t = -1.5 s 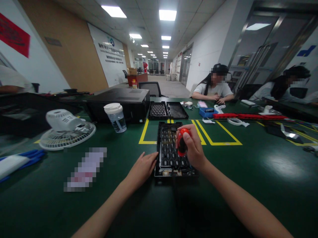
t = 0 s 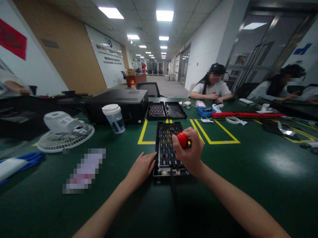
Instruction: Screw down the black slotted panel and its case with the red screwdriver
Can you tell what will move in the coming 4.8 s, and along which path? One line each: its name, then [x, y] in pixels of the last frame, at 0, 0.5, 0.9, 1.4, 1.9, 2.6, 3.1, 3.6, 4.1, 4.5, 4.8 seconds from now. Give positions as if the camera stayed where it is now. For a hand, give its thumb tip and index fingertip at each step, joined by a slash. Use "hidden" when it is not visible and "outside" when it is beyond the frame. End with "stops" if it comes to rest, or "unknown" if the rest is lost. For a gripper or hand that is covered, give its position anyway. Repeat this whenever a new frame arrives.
red and black screwdriver: [181, 144] [184, 140] [182, 137] [181, 142] [186, 141] [182, 144] stops
right hand: [174, 138]/[183, 141] [179, 131]/[186, 135] [176, 128]/[183, 131] [183, 128]/[177, 132] [189, 129]/[185, 133] [179, 131]/[177, 136] [176, 130]/[176, 135] [175, 129]/[175, 136] [178, 128]/[177, 135] [180, 127]/[181, 135] [182, 127]/[181, 133]

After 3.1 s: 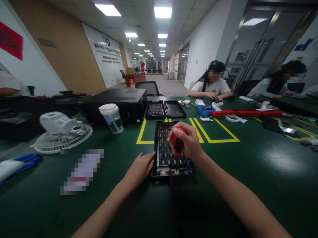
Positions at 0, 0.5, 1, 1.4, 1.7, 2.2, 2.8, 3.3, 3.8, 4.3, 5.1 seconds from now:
right hand: [173, 130]/[174, 135] [173, 129]/[172, 136] [175, 127]/[175, 134] [178, 126]/[178, 134] [180, 126]/[178, 133] [182, 129]/[173, 131] [187, 130]/[179, 130] [184, 133]/[177, 132] [183, 135]/[176, 133] [180, 136]/[178, 133] [176, 134]/[184, 130]

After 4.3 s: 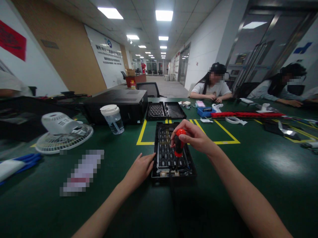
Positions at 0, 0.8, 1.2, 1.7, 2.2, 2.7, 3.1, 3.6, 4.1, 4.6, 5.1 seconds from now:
right hand: [180, 137]/[178, 134] [176, 135]/[184, 132] [175, 137]/[186, 134] [171, 139]/[170, 138] [185, 129]/[180, 139] [187, 134]/[189, 150] [178, 131]/[177, 146] [182, 132]/[180, 147] [185, 129]/[181, 142] [184, 130]/[178, 140] [183, 128]/[177, 137]

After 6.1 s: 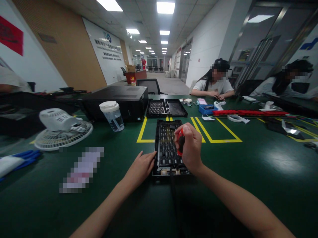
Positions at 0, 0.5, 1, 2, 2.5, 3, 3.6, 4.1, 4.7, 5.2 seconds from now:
right hand: [184, 125]/[178, 136] [188, 126]/[180, 134] [193, 123]/[185, 134] [185, 127]/[182, 141] [187, 127]/[182, 139] [186, 125]/[180, 137] [184, 128]/[178, 134] [179, 131]/[174, 137] [183, 127]/[178, 131] [189, 126]/[181, 129]

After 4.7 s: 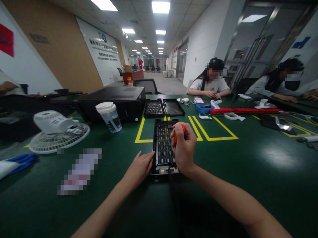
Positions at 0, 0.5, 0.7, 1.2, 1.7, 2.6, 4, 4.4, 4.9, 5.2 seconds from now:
right hand: [178, 126]/[174, 129] [184, 125]/[177, 127] [188, 124]/[176, 127] [189, 127]/[179, 129] [178, 130]/[175, 139] [180, 131]/[175, 140] [180, 126]/[176, 131] [180, 126]/[176, 130] [179, 123]/[176, 126] [178, 123]/[175, 125]

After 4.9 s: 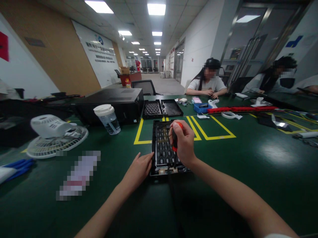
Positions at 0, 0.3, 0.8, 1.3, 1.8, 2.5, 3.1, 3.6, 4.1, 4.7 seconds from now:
right hand: [175, 124]/[173, 127] [175, 124]/[172, 126] [172, 125]/[171, 128] [172, 126]/[166, 132] [174, 125]/[170, 134] [174, 131]/[172, 142] [174, 128]/[171, 139] [176, 127]/[172, 136] [174, 126]/[171, 134] [174, 125]/[172, 134]

